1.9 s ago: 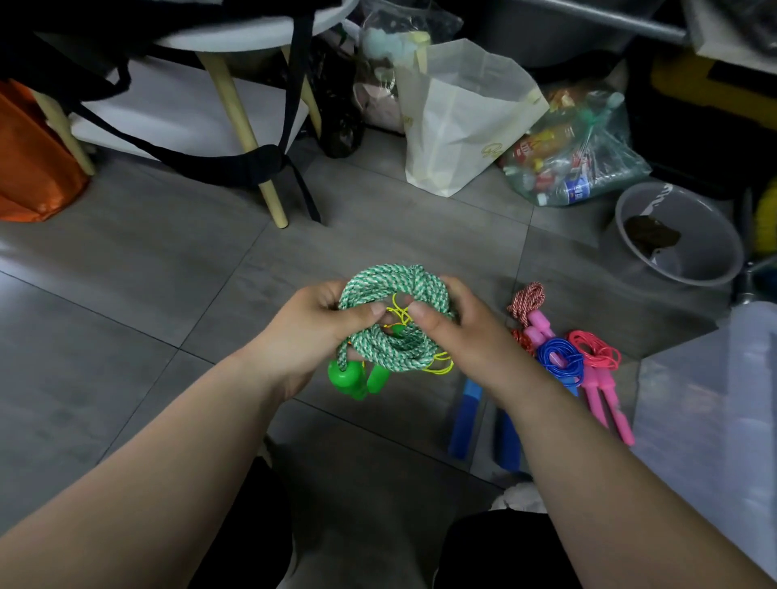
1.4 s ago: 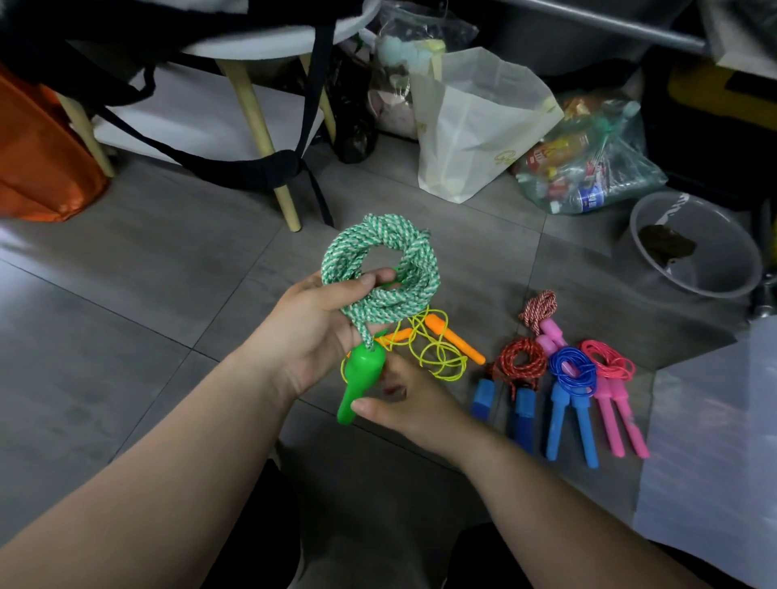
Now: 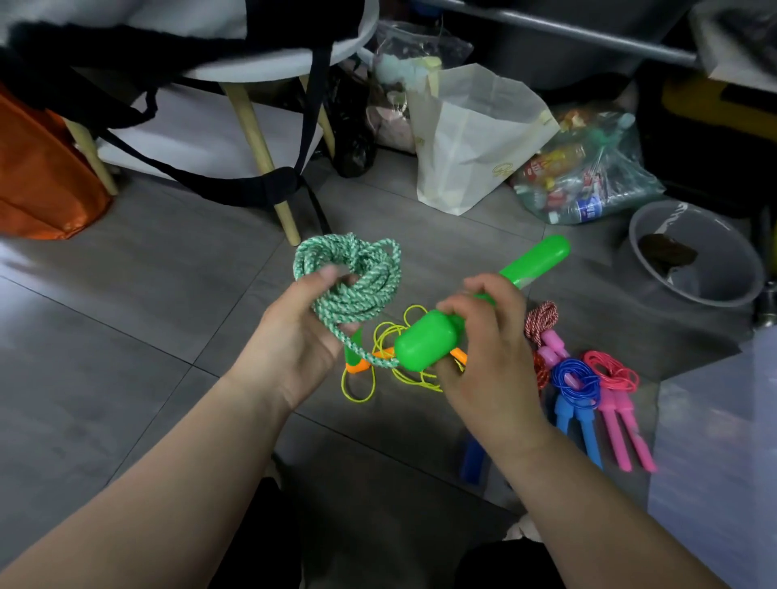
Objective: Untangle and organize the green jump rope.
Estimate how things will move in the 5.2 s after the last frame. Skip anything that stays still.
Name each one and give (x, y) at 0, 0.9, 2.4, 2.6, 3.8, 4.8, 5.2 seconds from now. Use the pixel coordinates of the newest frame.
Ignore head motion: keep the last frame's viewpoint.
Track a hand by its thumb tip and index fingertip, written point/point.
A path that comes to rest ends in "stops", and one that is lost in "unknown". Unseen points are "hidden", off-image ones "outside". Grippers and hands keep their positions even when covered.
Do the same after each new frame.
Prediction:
green braided jump rope with green handles: (362, 304) (390, 317) (402, 310) (410, 326) (378, 308) (363, 322) (429, 391)
left hand: (354, 268)/(356, 264) (382, 297)/(374, 275) (400, 320)/(402, 295) (411, 324)/(418, 302) (344, 268)/(383, 276) (329, 262)/(346, 262) (438, 332)/(454, 338)
right hand: (434, 348)/(437, 300) (410, 333)/(439, 303) (376, 369)/(390, 340) (413, 335)/(421, 309) (456, 352)/(457, 332) (401, 421)/(400, 407) (485, 287)/(417, 323)

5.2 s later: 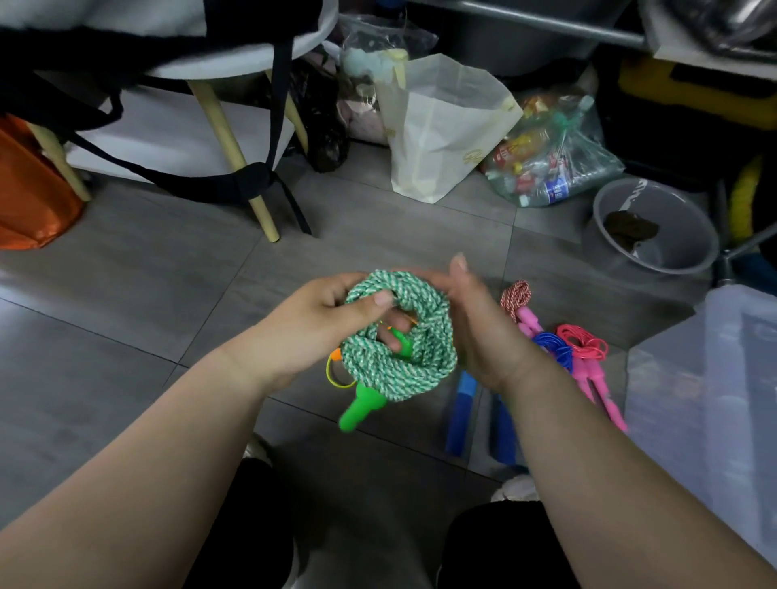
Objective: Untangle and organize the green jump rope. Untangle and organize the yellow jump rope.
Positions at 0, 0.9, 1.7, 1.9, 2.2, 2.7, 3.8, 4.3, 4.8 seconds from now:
green braided jump rope with green handles: (398, 358) (519, 296) (495, 358) (495, 361) (489, 387) (498, 370) stops
yellow jump rope with orange handles: (336, 364) (336, 364) (336, 364) (336, 364) (336, 364) (395, 298) hidden hidden (431, 538)
left hand: (393, 295)/(411, 302) (499, 324)/(527, 346) (469, 396)/(464, 385) (460, 400)/(456, 389) (378, 354)/(378, 362) (355, 353)/(347, 332) (313, 258)/(391, 298) (352, 321)/(407, 299) (335, 280)/(350, 271)
right hand: (435, 253)/(380, 293) (507, 289)/(519, 293) (494, 357)/(508, 353) (500, 361)/(525, 353) (480, 330)/(484, 315) (431, 342)/(437, 333) (476, 346)/(469, 325) (433, 415)/(423, 365) (398, 338)/(407, 351)

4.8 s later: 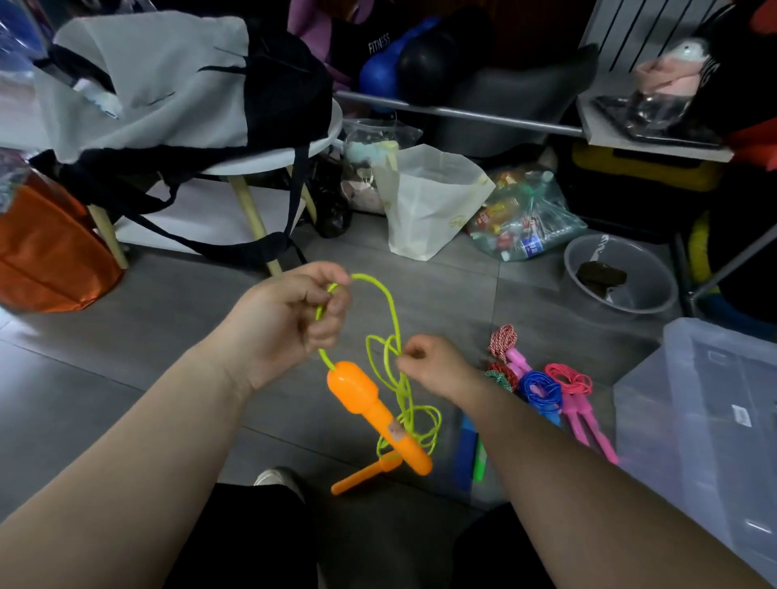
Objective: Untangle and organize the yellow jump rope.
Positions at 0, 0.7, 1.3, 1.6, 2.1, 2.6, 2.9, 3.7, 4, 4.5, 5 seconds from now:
yellow jump rope with orange handles: (391, 391) (414, 365) (362, 348) (414, 358) (393, 353) (380, 325) (379, 327) (395, 327) (377, 320) (314, 364) (334, 349)
left hand: (344, 302)/(353, 294) (392, 334)/(384, 303) (302, 304)/(321, 290) (400, 362)/(405, 325) (381, 310)/(395, 313) (354, 269)/(367, 266) (347, 259)/(359, 254) (395, 309)/(389, 305) (350, 286)/(361, 291) (294, 261)/(300, 270) (301, 268)/(321, 276)
right hand: (392, 361)/(399, 368) (384, 331)/(392, 320) (431, 279)/(427, 280) (418, 279)/(416, 282) (434, 282)/(433, 287) (405, 354)/(414, 327) (384, 357)/(387, 351) (407, 285)/(390, 293) (419, 283)/(404, 292) (484, 276)/(468, 285) (498, 349)/(493, 342)

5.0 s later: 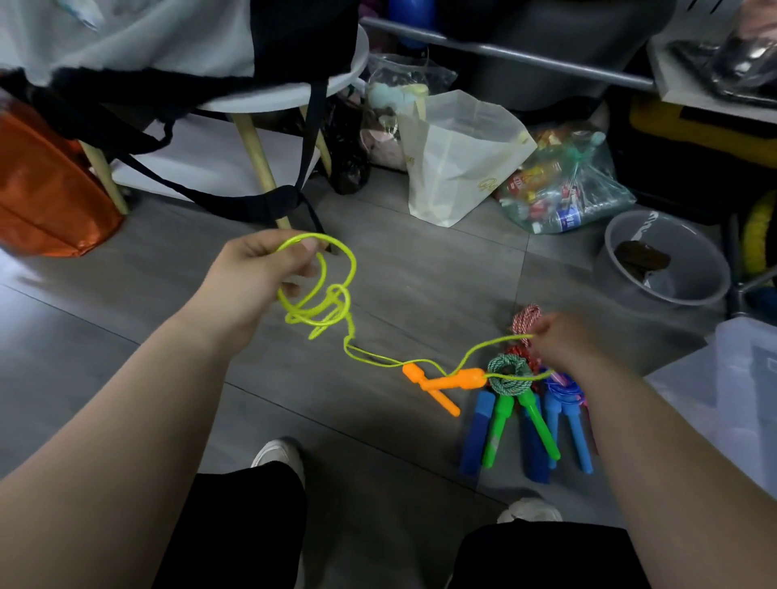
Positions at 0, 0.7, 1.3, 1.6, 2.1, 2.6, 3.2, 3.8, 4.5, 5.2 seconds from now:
yellow jump rope with orange handles: (350, 334) (376, 342) (351, 349) (365, 343) (394, 371) (409, 341) (382, 350) (429, 317) (422, 397) (435, 396)
left hand: (316, 239)/(341, 253) (363, 248)/(379, 263) (315, 261)/(314, 266) (282, 230)/(280, 246) (403, 296)/(408, 308) (425, 355)/(425, 380) (390, 261)/(418, 281) (309, 261)/(308, 277) (221, 223)/(241, 247) (431, 364)/(431, 360)
right hand: (535, 343)/(528, 333) (407, 283)/(412, 285) (472, 265)/(491, 272) (517, 254)/(536, 268) (505, 233)/(496, 242) (516, 225)/(486, 233) (387, 322)/(388, 329) (603, 249)/(600, 256) (513, 405)/(512, 386) (447, 322)/(441, 332)

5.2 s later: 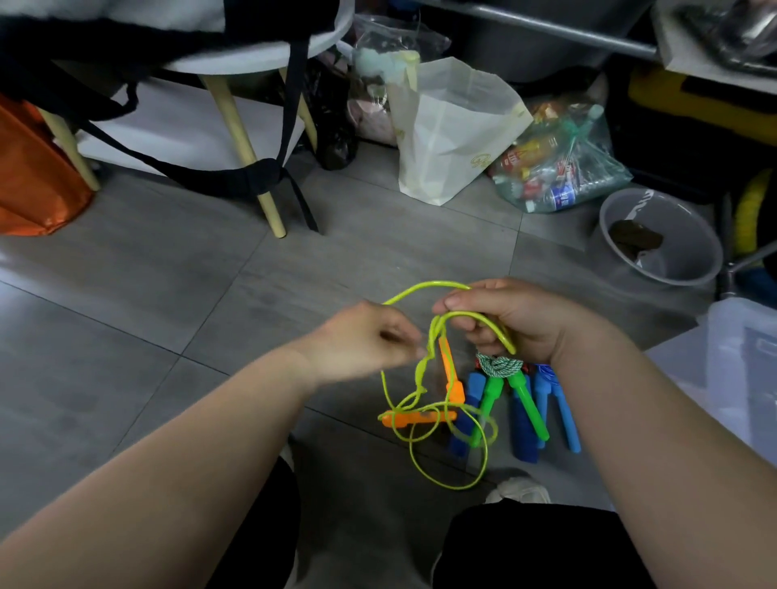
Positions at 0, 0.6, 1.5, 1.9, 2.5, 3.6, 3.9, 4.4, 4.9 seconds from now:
yellow jump rope with orange handles: (425, 383) (405, 365) (408, 375) (408, 323) (401, 343) (352, 363) (376, 354) (399, 343) (403, 269)
left hand: (422, 349)/(421, 344) (410, 324)/(433, 331) (409, 308)/(435, 311) (325, 254)/(346, 254) (142, 235)/(167, 233) (241, 167)/(268, 178) (293, 235)/(258, 207) (377, 287)/(363, 308) (219, 195)/(237, 212)
right hand: (438, 305)/(432, 315) (482, 230)/(436, 243) (414, 283)/(422, 302) (510, 243)/(510, 248) (644, 267)/(642, 270) (351, 363)/(355, 378) (375, 330)/(376, 337) (406, 300)/(408, 311) (509, 257)/(498, 263)

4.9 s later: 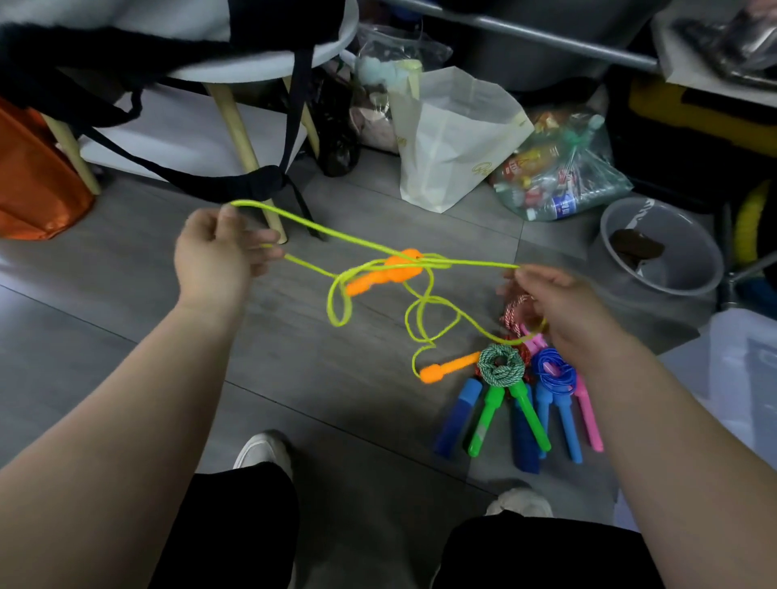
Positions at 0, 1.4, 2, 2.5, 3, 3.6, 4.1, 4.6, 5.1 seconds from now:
yellow jump rope with orange handles: (407, 279) (337, 346) (340, 366) (340, 366) (327, 369) (355, 344) (366, 423) (382, 400) (366, 374)
left hand: (222, 204)/(240, 222) (237, 204)/(271, 181) (268, 258)/(282, 257) (267, 369)/(266, 382) (294, 381)/(302, 384) (338, 334)/(349, 319) (372, 358)/(358, 379) (339, 293)/(334, 319) (302, 321)/(312, 320)
right hand: (513, 268)/(501, 274) (517, 369)/(520, 344) (501, 420)/(500, 413) (423, 368)/(421, 367) (370, 353)/(365, 344) (389, 267)/(389, 260) (642, 187)/(673, 200) (692, 254)/(712, 252) (470, 382)/(464, 375)

